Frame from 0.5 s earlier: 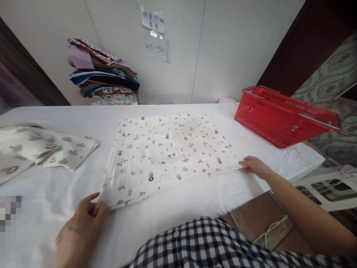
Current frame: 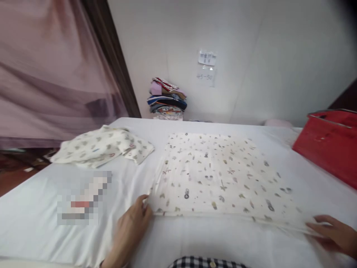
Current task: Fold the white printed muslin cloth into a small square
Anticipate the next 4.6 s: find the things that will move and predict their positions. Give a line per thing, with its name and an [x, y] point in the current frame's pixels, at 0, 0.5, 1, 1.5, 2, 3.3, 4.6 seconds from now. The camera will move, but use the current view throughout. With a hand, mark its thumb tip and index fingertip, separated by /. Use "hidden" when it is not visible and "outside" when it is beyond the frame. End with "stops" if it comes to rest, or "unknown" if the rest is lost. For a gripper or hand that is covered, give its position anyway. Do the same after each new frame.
white printed muslin cloth: [213, 169] [213, 168] [217, 164] [215, 162] [215, 161] [213, 161] [214, 164]
left hand: [146, 205]/[146, 198] [145, 199]/[144, 194] [202, 168]/[201, 158] [182, 148]/[180, 143] [174, 136]/[170, 135] [188, 159]/[186, 149] [172, 132]/[169, 132]

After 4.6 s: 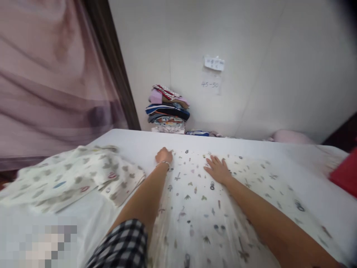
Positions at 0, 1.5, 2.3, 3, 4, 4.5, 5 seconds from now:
white printed muslin cloth: [226, 201] [219, 202] [228, 206] [234, 228] [229, 222] stops
left hand: [171, 152]/[167, 151] [179, 166]/[177, 159] [164, 225]/[163, 203] outside outside outside outside
right hand: [205, 167]/[207, 160] [271, 185]/[271, 176] [330, 252]/[322, 231] outside outside outside outside

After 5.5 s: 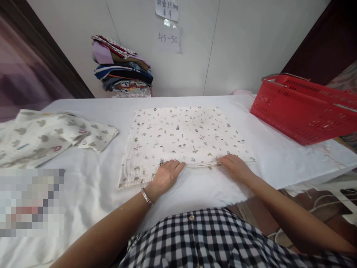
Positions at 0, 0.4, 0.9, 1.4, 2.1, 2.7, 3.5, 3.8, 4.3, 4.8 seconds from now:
left hand: [177, 168]/[183, 166] [177, 170]/[182, 170] [179, 170]/[181, 172] [179, 173]/[180, 171] [183, 173]/[182, 171] [180, 168]/[180, 167] [179, 168]/[178, 172] [178, 167]/[179, 167] [179, 171]/[183, 172] [178, 166]/[180, 168]

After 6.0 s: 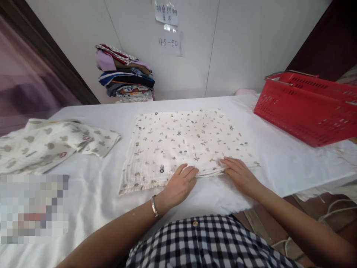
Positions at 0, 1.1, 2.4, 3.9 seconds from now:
right hand: [230, 171]/[223, 173] [228, 170]/[221, 169] [221, 172]/[215, 168] [258, 165]/[251, 161]

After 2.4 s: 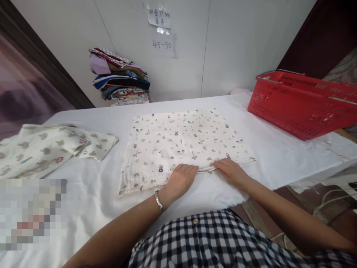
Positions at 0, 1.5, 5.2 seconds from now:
left hand: [193, 174]/[195, 172] [194, 172]/[194, 174] [156, 181]/[159, 179]
right hand: [218, 169]/[212, 166] [253, 161]/[246, 157] unknown

